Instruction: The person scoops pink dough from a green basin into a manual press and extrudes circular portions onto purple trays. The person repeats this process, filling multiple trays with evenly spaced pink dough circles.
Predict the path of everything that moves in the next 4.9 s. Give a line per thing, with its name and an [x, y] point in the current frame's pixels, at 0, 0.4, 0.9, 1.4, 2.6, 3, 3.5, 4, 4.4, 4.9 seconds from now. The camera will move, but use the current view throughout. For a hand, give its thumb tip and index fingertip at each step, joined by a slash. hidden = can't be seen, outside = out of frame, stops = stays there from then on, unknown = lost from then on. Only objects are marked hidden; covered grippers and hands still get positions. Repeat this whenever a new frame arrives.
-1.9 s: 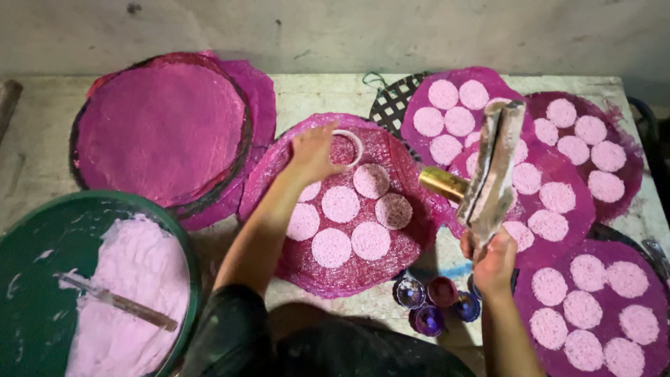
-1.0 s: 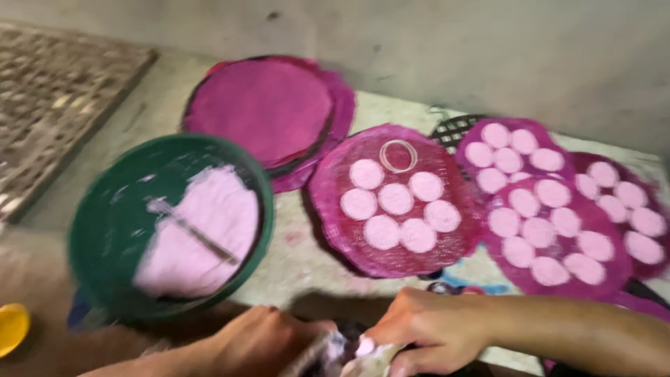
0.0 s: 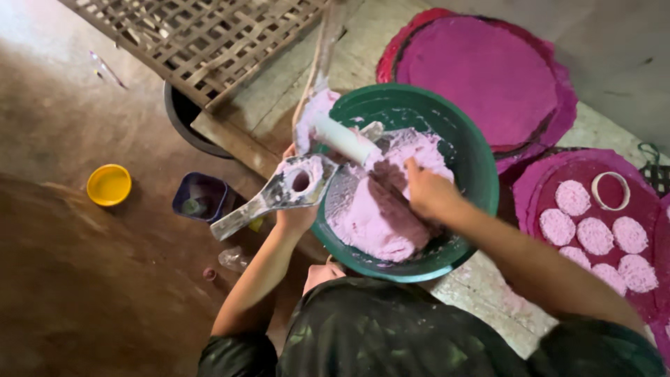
manual dough press with brass barrel: [304, 173] [313, 172] [318, 169] [306, 147] [335, 118] [344, 115] [317, 127] [300, 109] [350, 169] [350, 165]
long flat spatula: [396, 195] [395, 187] [371, 180] [411, 199] [384, 169] [361, 177] [433, 98] [406, 168] [444, 186] [446, 193]
left hand: [326, 172]/[307, 147] [335, 177]/[317, 147] [342, 172]/[326, 145] [328, 148]/[305, 119] [334, 135]/[320, 85] [345, 138]/[344, 112] [325, 157]/[338, 137] [318, 116]/[305, 87] [366, 185]/[371, 150] [362, 180]/[369, 161]
right hand: [413, 186]/[412, 171] [408, 185]/[402, 167] [391, 190]/[389, 186] [456, 216]/[440, 206] [408, 209]/[401, 180] [387, 204]/[383, 179] [477, 128]/[465, 92] [437, 181]/[424, 169] [388, 194]/[388, 182] [387, 196]/[389, 186]

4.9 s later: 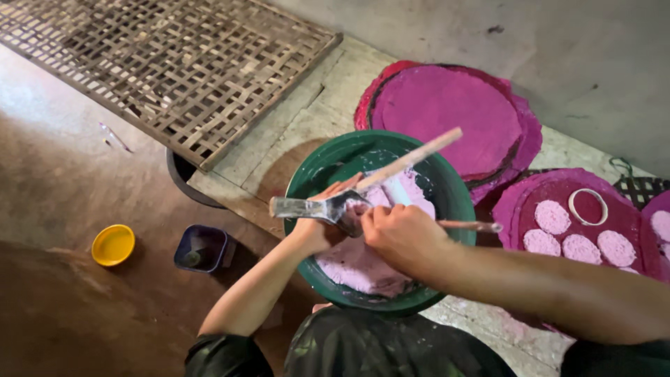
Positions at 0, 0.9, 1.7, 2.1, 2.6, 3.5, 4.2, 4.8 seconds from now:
manual dough press with brass barrel: [345, 205] [328, 169] [475, 264] [586, 330] outside outside outside [603, 251]
long flat spatula: [440, 224] [370, 206] [348, 217] stops
white ring mold: [588, 206] [588, 206] [588, 206] [588, 206] [588, 206] [588, 206] [543, 233] [532, 235]
left hand: [358, 218]/[363, 200] [332, 172]/[315, 139] [446, 292]/[459, 257] [590, 365]/[617, 343] [615, 229]/[619, 210] [511, 262]/[499, 244] [523, 259]/[527, 236] [527, 167]/[577, 153]
right hand: [382, 232]/[383, 222] [377, 222]/[369, 193] [591, 268]/[605, 186] [614, 370]/[637, 341] outside/[648, 349] outside/[669, 323] [657, 342]/[627, 309] [643, 272]/[592, 286]

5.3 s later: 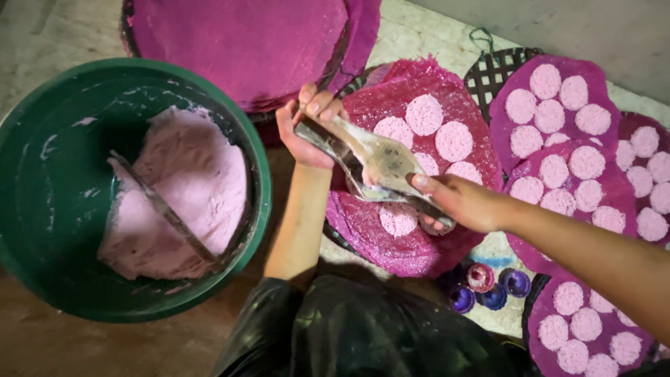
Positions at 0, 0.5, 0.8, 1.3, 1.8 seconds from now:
manual dough press with brass barrel: [382, 168] [385, 149] [382, 161] [389, 154] [336, 68]
left hand: [289, 106]/[303, 106] [308, 86]/[316, 90] [300, 93]/[314, 98] [315, 90]/[325, 94] [323, 164]/[319, 162]
right hand: [417, 177]/[429, 222] [416, 168]/[415, 177] [411, 175]/[411, 204] [420, 168]/[417, 191] [360, 120]/[367, 107]

